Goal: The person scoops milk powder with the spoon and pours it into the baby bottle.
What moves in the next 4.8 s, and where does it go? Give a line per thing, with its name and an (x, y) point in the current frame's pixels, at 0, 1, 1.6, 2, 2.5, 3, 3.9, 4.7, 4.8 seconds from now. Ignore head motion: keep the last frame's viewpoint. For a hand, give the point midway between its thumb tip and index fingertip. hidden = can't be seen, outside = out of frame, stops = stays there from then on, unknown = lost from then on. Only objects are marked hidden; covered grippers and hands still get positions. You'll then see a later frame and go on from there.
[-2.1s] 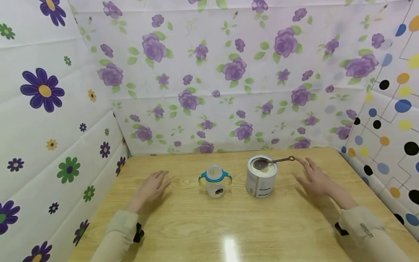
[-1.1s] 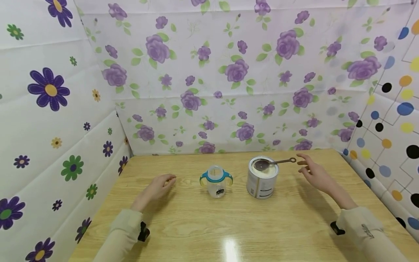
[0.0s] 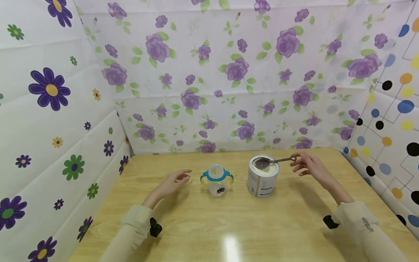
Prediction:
left hand: (189, 172) (204, 174) stops
right hand: (291, 153) (283, 154) (277, 150) (274, 151) (271, 153) (270, 153) (278, 150) stops

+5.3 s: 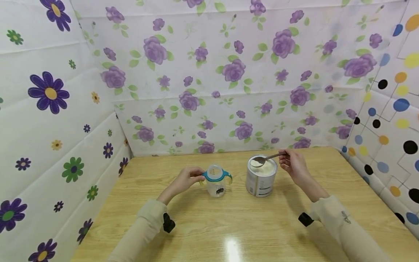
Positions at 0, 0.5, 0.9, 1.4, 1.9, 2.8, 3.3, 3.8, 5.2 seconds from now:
long brown spoon: (268, 158) (268, 157) (268, 156) (271, 154) (270, 153) (267, 153) (264, 152) (257, 151) (246, 152)
right hand: (278, 150) (277, 149) (276, 149) (279, 146) (278, 146) (276, 145) (274, 144) (266, 143) (256, 144)

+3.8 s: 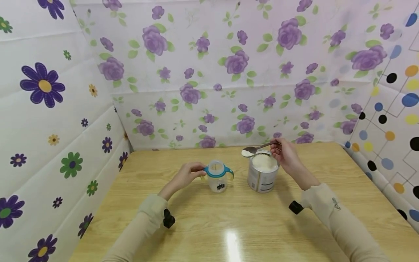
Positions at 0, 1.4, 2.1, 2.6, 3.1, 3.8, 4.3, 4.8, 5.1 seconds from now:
long brown spoon: (260, 147) (249, 148) (241, 149) (237, 151) (234, 152) (230, 153) (227, 156) (225, 157) (224, 161)
right hand: (269, 139) (258, 140) (250, 141) (247, 142) (243, 142) (238, 143) (233, 144) (228, 147) (224, 153)

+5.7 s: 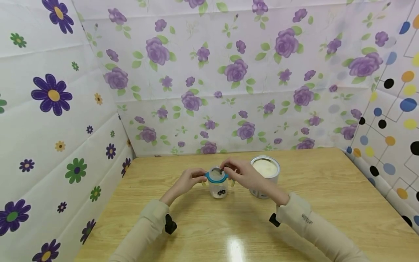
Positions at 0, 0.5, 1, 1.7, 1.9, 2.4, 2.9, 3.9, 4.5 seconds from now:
long brown spoon: (222, 170) (223, 170) (226, 167) (232, 159) (234, 158) (240, 154) (245, 154) (256, 154) (260, 153)
right hand: (220, 168) (221, 172) (226, 161) (238, 149) (244, 148) (250, 145) (255, 145) (265, 143) (270, 144)

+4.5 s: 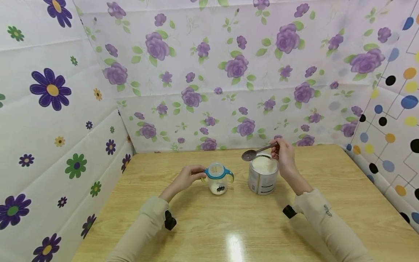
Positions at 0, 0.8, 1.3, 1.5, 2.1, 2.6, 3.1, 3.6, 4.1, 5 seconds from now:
long brown spoon: (260, 150) (271, 148) (270, 151) (272, 151) (272, 152) (271, 156) (267, 159) (266, 161) (266, 159) (271, 158)
right hand: (270, 141) (280, 138) (279, 139) (279, 139) (278, 140) (274, 145) (268, 147) (267, 147) (271, 144) (278, 148)

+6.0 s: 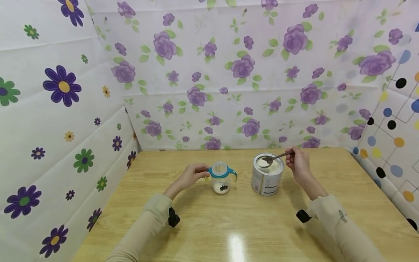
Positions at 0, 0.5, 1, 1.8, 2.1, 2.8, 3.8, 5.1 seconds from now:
long brown spoon: (276, 157) (275, 156) (276, 156) (275, 155) (273, 154) (269, 154) (265, 154) (260, 152)
right hand: (285, 147) (284, 147) (284, 147) (283, 146) (282, 146) (278, 146) (275, 146) (270, 143)

